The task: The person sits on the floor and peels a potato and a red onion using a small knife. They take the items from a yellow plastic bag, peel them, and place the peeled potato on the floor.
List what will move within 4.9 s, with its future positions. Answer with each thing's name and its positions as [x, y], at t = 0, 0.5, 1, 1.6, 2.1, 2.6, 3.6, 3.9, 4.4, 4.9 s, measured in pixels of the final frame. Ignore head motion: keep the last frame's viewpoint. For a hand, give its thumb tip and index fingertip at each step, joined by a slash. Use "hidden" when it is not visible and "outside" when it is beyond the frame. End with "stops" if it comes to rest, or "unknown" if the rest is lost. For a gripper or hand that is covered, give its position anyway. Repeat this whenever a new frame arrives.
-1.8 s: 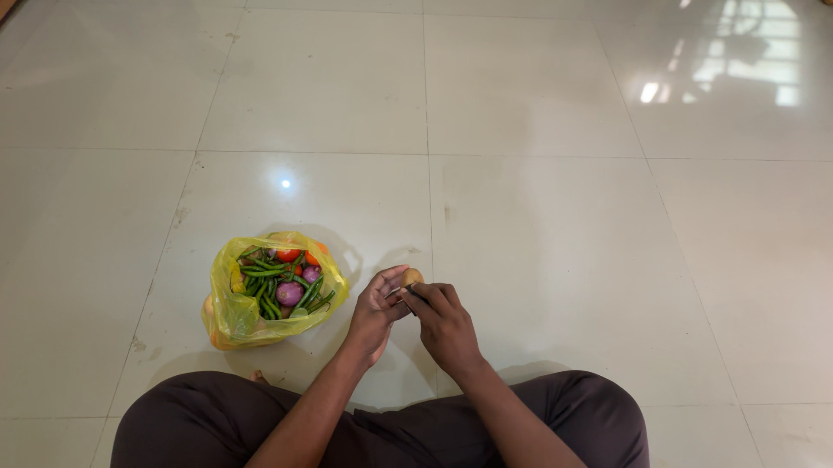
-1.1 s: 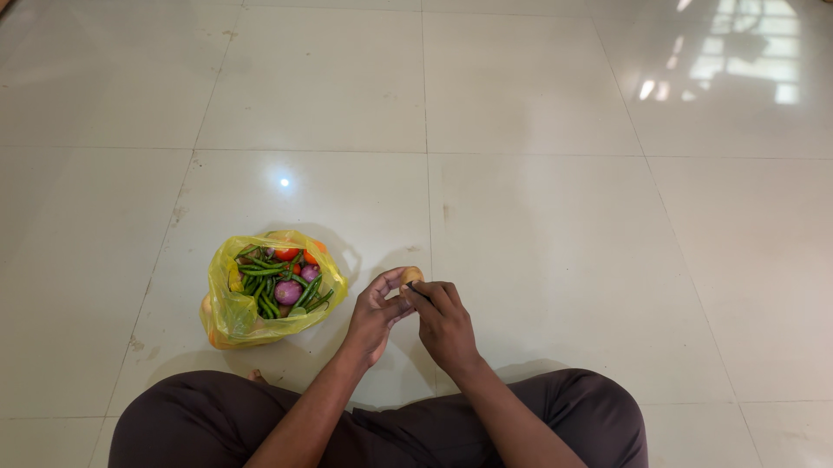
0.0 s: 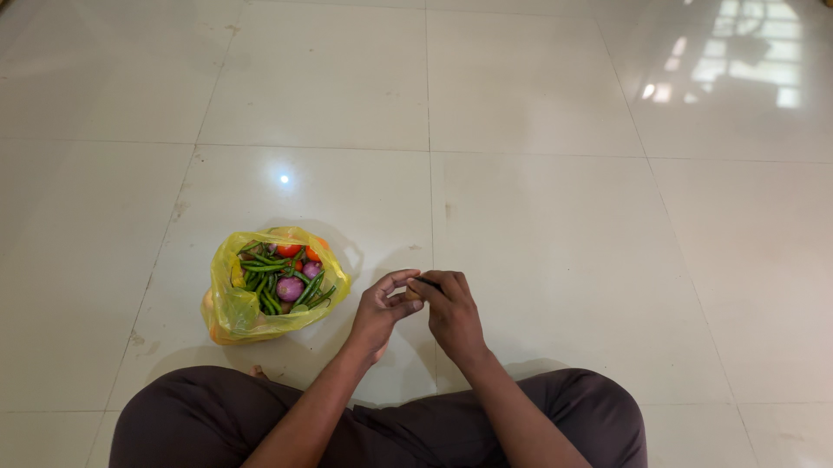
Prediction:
small brown potato: [414, 291] [412, 283] [418, 296] [418, 293] [407, 276] [415, 285] [405, 274] [416, 282] [402, 274] [405, 278]
small black peeling tool: [427, 282] [415, 294] [426, 284] [429, 284] [411, 290] [428, 279] [421, 286] [431, 278] [419, 280] [421, 283]
left hand: [420, 306]/[418, 273] [416, 303]/[412, 271] [425, 318]/[411, 268] [421, 312]/[418, 275] [408, 287]/[403, 264] [417, 300]/[409, 269] [409, 289]/[404, 265] [410, 293]/[415, 267] [388, 275]/[406, 261] [406, 287]/[402, 268]
right hand: [433, 296]/[414, 280] [425, 308]/[406, 292] [440, 292]/[421, 275] [439, 290]/[420, 271] [422, 302]/[411, 277] [436, 289]/[425, 264] [433, 297]/[421, 270] [441, 289]/[430, 264] [431, 290]/[419, 268] [429, 292]/[419, 267]

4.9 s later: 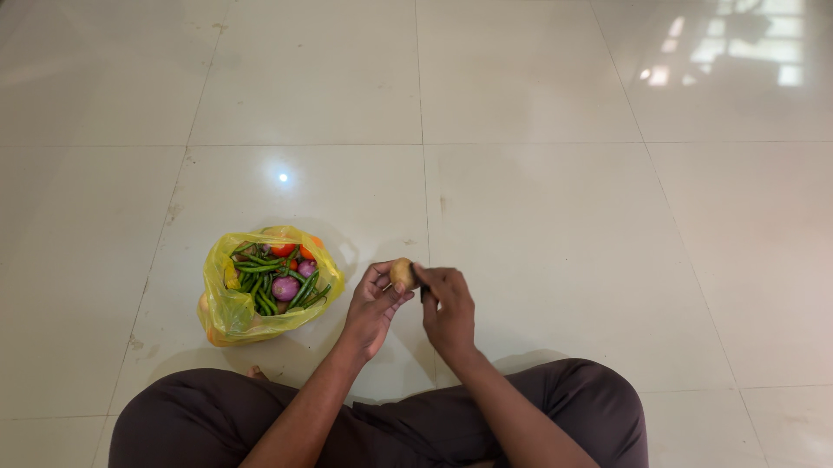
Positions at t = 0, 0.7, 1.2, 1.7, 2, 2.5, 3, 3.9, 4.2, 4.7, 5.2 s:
left hand: [404, 283]/[400, 265] [415, 302]/[410, 266] [415, 297]/[404, 266] [408, 288]/[398, 263] [411, 291]/[406, 269] [396, 275]/[409, 273] [394, 275]/[403, 276] [408, 287]/[407, 265] [413, 292]/[413, 266] stops
right hand: [427, 288]/[416, 263] [431, 284]/[417, 263] [430, 285]/[417, 263] [428, 285]/[413, 266] [433, 282]/[417, 261] [425, 289]/[407, 271] [418, 295]/[405, 277] [429, 290]/[416, 269] [433, 285]/[421, 264] [427, 290]/[412, 273] [434, 286]/[423, 262]

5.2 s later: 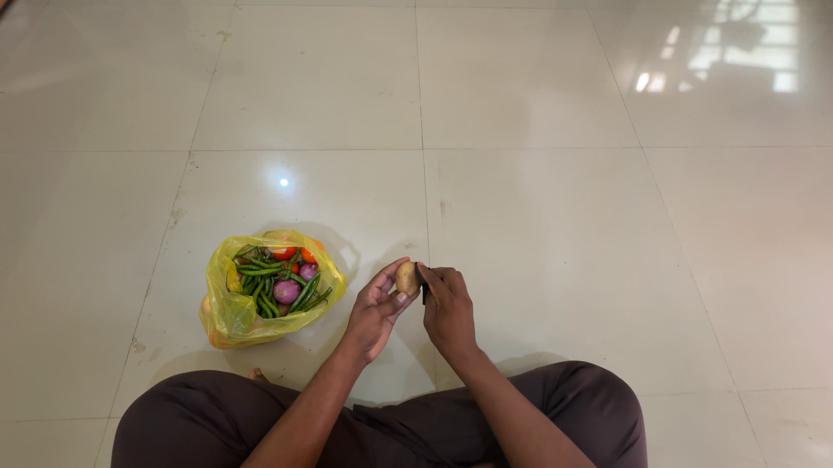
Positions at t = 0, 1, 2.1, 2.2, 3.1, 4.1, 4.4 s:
small brown potato: [407, 277] [401, 275] [418, 289] [421, 291] [409, 284] [413, 287] [416, 289]
left hand: [408, 295]/[408, 260] [384, 273]/[394, 262] [412, 297]/[415, 274] [415, 300]/[417, 274] [403, 286]/[411, 272] [413, 303]/[409, 275] [416, 312]/[411, 271]
right hand: [432, 287]/[420, 263] [430, 290]/[418, 269] [437, 288]/[421, 269] [438, 286]/[422, 266] [432, 288]/[419, 266] [423, 297]/[408, 280] [436, 285]/[419, 267]

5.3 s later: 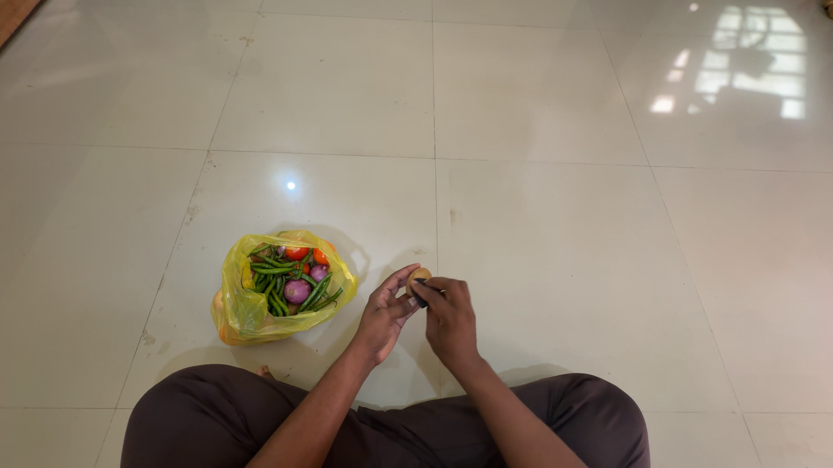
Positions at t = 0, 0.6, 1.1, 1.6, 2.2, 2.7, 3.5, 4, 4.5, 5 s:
right hand: [433, 298]/[418, 280] [443, 289]/[431, 267] [436, 295]/[425, 271] [437, 294]/[427, 269] [435, 301]/[426, 280] [436, 301]/[425, 277] [441, 295]/[427, 274] [437, 295]/[422, 275] [442, 290]/[428, 270] [434, 295]/[422, 277]

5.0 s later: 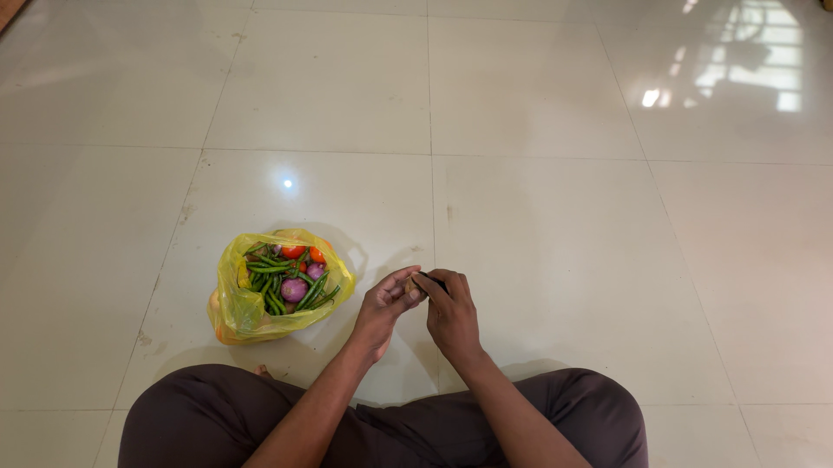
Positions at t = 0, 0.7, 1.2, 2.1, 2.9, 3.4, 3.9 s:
small black peeling tool: [426, 279] [418, 291] [417, 284] [452, 277] [448, 278] [430, 281] [426, 285]
right hand: [431, 291]/[418, 274] [425, 298]/[413, 276] [426, 296]/[414, 273] [459, 274]/[447, 260] [455, 276]/[442, 262] [446, 288]/[428, 272] [440, 291]/[422, 276]

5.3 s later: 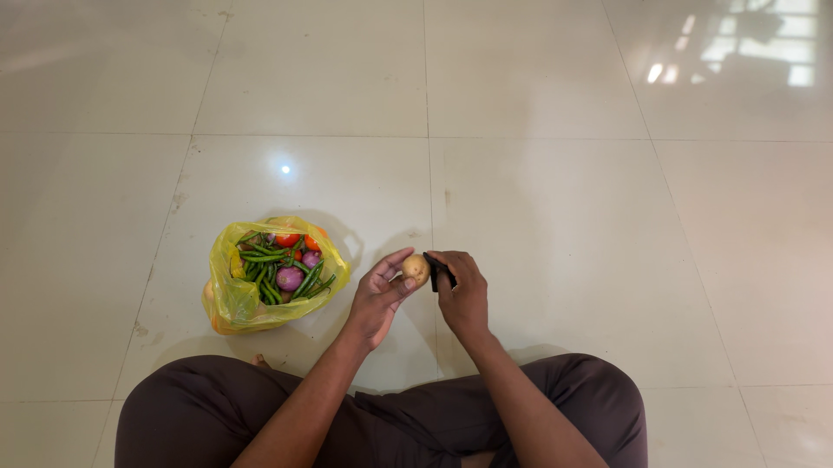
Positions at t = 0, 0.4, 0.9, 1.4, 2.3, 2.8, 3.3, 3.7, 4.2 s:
small black peeling tool: [436, 270] [428, 273] [419, 275] [415, 280] [426, 272] [416, 277] [430, 269] [428, 273] [417, 270]
right hand: [443, 272]/[432, 253] [436, 278]/[421, 262] [431, 285]/[415, 269] [426, 286]/[411, 271] [438, 277]/[420, 261] [426, 287]/[411, 270] [439, 275]/[424, 256] [438, 279]/[420, 261] [430, 283]/[412, 265]

